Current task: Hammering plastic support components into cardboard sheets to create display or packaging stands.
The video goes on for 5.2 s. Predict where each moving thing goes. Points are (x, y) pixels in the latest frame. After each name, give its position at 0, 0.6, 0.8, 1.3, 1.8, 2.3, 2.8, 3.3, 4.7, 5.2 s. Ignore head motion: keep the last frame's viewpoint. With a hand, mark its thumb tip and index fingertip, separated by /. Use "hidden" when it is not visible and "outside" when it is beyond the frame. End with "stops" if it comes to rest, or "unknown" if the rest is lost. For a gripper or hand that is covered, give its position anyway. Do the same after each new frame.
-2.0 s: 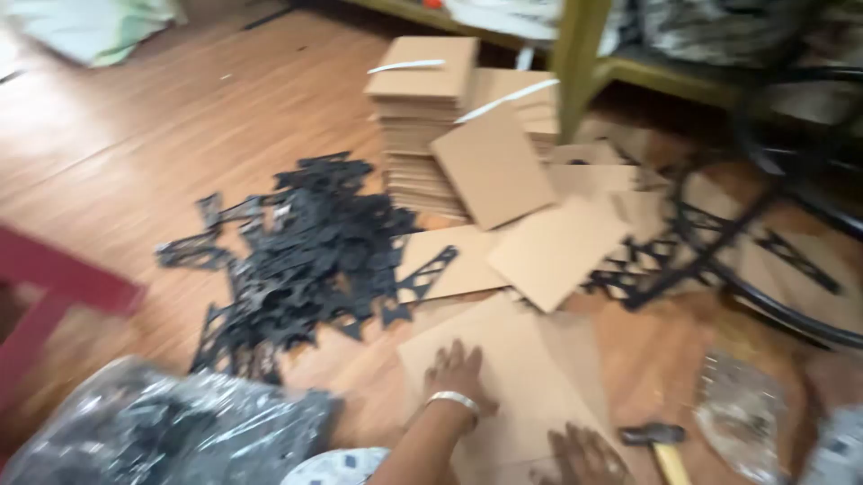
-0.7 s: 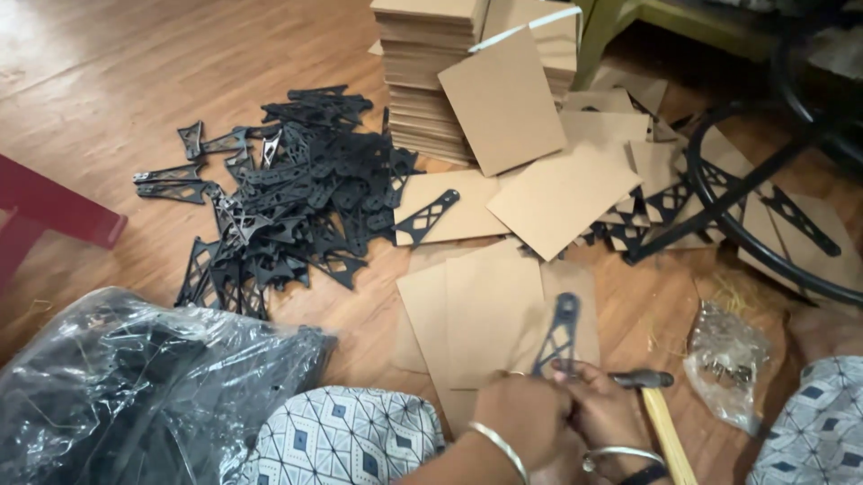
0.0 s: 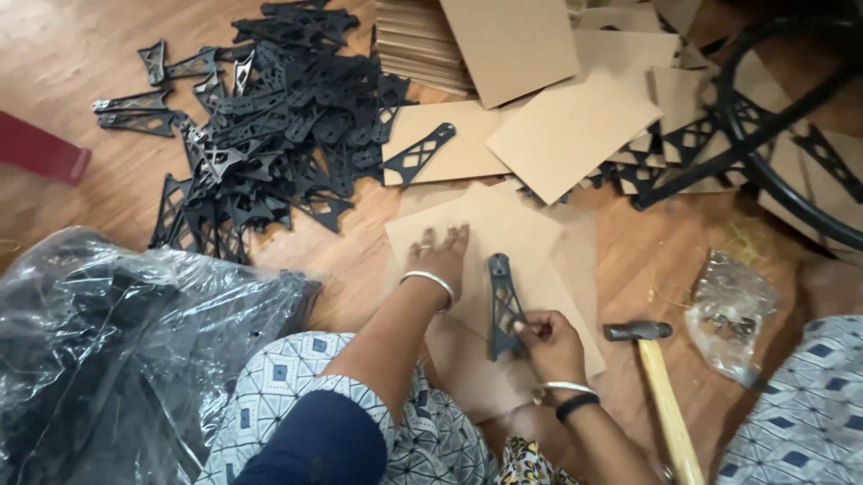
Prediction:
black plastic support: (504, 304) (483, 299) (482, 293) stops
small clear bag of rivets: (729, 315) (729, 315) (729, 315) (729, 315) (729, 315) (729, 315) (729, 315) (729, 315) (725, 299) (725, 297)
left hand: (449, 278)/(465, 224) (468, 289)/(465, 238) (472, 304)/(464, 239) (470, 299)/(465, 238) (469, 304)/(466, 240) (472, 305)/(465, 239) (471, 287)/(448, 279) (480, 288)/(450, 280) (484, 300)/(445, 279) (479, 295)/(446, 281)
right hand: (518, 327)/(525, 322) (492, 314)/(501, 314) (493, 311)/(502, 313) (494, 313)/(501, 313) (490, 313)/(500, 315) (494, 313)/(501, 313) (495, 314)/(504, 315) (495, 316)/(502, 317) (705, 316)/(718, 321) (752, 318)/(765, 334)

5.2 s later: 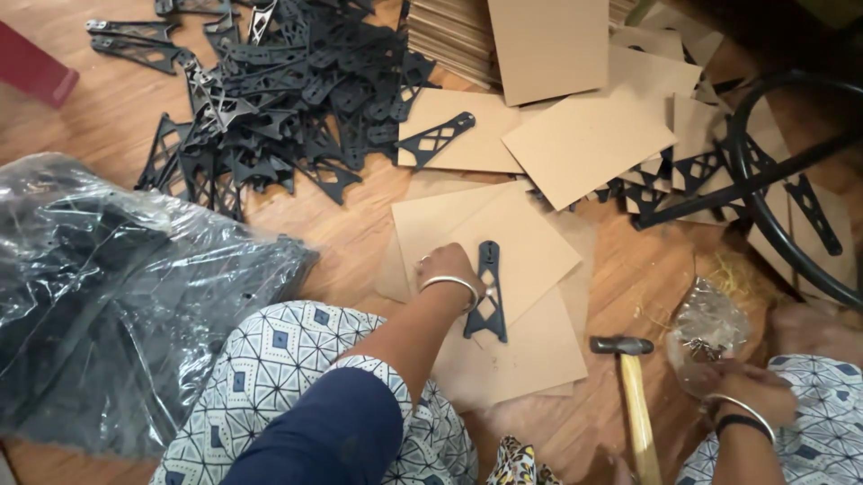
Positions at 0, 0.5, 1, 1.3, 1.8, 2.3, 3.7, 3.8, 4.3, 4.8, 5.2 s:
wooden-handled hammer: (634, 397) (634, 397) (634, 397) (634, 397) (634, 397) (634, 397) (618, 383) (624, 377) (591, 248) (597, 264) (585, 279)
left hand: (488, 293)/(456, 274) (484, 292)/(456, 273) (482, 288)/(454, 270) (479, 289)/(455, 268) (478, 291)/(455, 270) (480, 291)/(456, 268) (477, 287)/(453, 269) (483, 292)/(450, 271) (477, 290)/(454, 270) (468, 285)/(456, 271) (483, 289)/(455, 264)
right hand: (727, 358)/(736, 374) (743, 351)/(745, 353) (554, 283)/(549, 280) (494, 237)/(488, 239) (488, 241)/(489, 240) (488, 244)/(491, 244) (615, 431)/(621, 426) (615, 423)/(622, 418) (573, 323)/(586, 305) (555, 323)/(578, 307) (553, 335)/(574, 322)

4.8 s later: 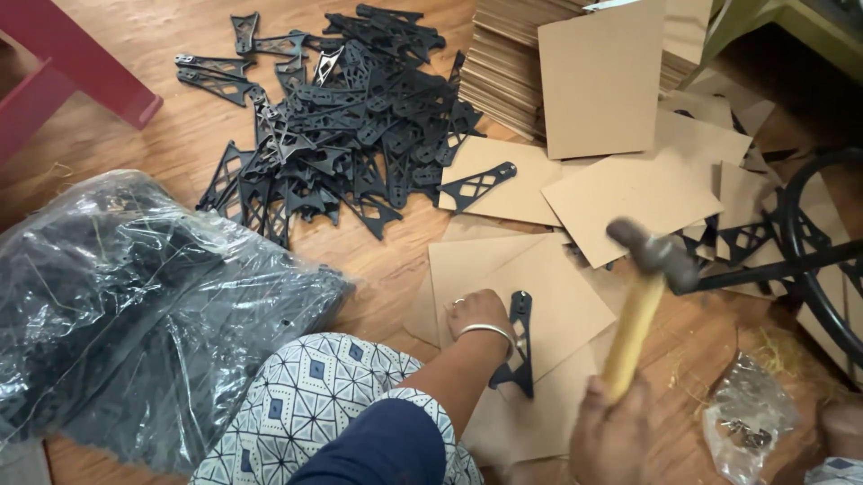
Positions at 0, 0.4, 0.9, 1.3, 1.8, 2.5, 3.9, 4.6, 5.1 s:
wooden-handled hammer: (634, 323) (620, 335) (615, 415) (615, 415) (615, 415) (615, 415) (615, 415) (605, 357) (615, 334)
small clear bag of rivets: (746, 420) (746, 420) (746, 420) (749, 406) (754, 399) (749, 412) stops
left hand: (499, 330)/(487, 314) (514, 336)/(487, 307) (519, 345)/(484, 317) (516, 342)/(482, 315) (511, 335)/(488, 314) (504, 330)/(486, 304) (504, 329)/(483, 303) (510, 335)/(489, 310) (513, 333)/(486, 299)
right hand: (588, 380)/(613, 366) (584, 391)/(607, 379) (655, 437)/(658, 439) (725, 419)/(740, 426) (711, 418)/(721, 413) (532, 295)/(531, 297) (553, 312)/(557, 329) (611, 432)/(624, 415) (592, 397)/(613, 383)

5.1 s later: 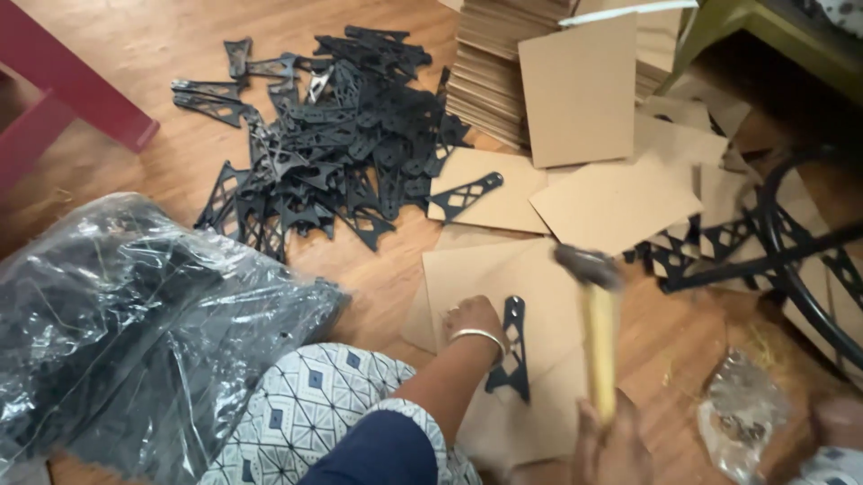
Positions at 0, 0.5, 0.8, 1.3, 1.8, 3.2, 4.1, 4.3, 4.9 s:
wooden-handled hammer: (599, 337) (585, 352) (577, 360) (602, 370) (616, 383) (562, 367) (646, 381) stops
black plastic support: (512, 349) (507, 347) (511, 332) (497, 318) hidden hidden hidden (598, 334) hidden
brown cardboard sheet: (527, 317) (527, 317) (518, 312) (519, 304) (510, 317) (516, 325) (532, 320) (574, 323) (602, 244)
left hand: (504, 341)/(477, 309) (501, 343)/(476, 313) (542, 367)/(499, 304) (542, 354)/(543, 313) (486, 343)/(460, 277) (502, 385)/(478, 303) (524, 335)/(492, 269) (534, 301)/(472, 231) (455, 216)/(436, 222)

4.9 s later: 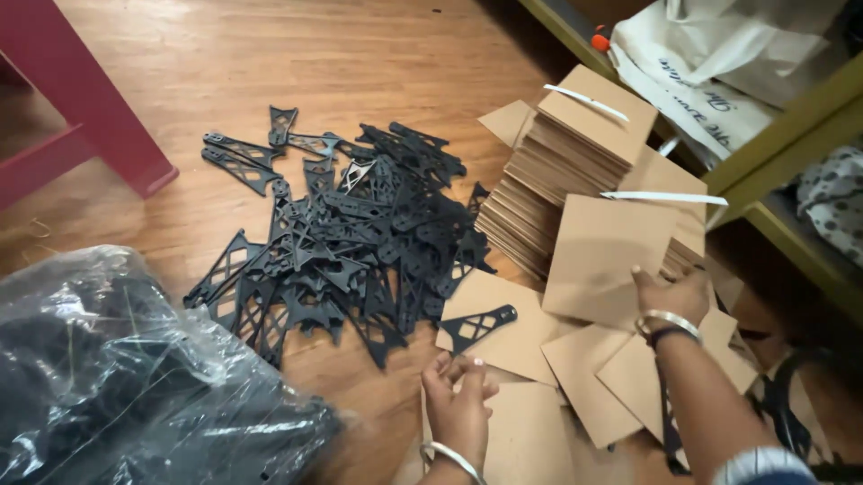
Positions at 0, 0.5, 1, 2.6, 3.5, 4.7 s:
brown cardboard sheet: (610, 263) (617, 358) (709, 368) stops
cardboard sheet with attached black support: (496, 323) (496, 323) (496, 323) (496, 323) (496, 324) (644, 375)
black metal ring stool: (789, 411) (789, 411) (789, 411) outside outside outside
left hand: (475, 362)/(449, 355) (470, 355)/(452, 350) (473, 354)/(456, 350) (442, 355)/(441, 359) (450, 326)/(437, 326) (494, 393)/(436, 384)
right hand: (634, 277)/(666, 282) (656, 366)/(662, 369) (523, 407)/(559, 371) outside (586, 482)/(615, 435) (616, 431)/(637, 383)

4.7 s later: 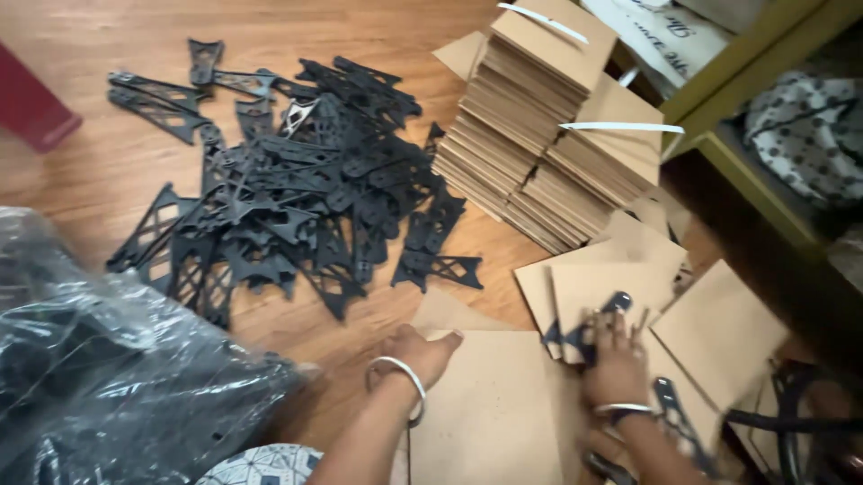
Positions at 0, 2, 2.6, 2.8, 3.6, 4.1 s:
cardboard sheet with attached black support: (610, 310) (593, 326) stops
brown cardboard sheet: hidden (446, 394) (435, 393) (438, 411) (436, 421) (441, 402)
left hand: (463, 340)/(405, 335) (390, 361)/(369, 328) outside/(351, 399) (407, 463)/(375, 388) (428, 436)/(376, 377) (359, 356)/(317, 348)

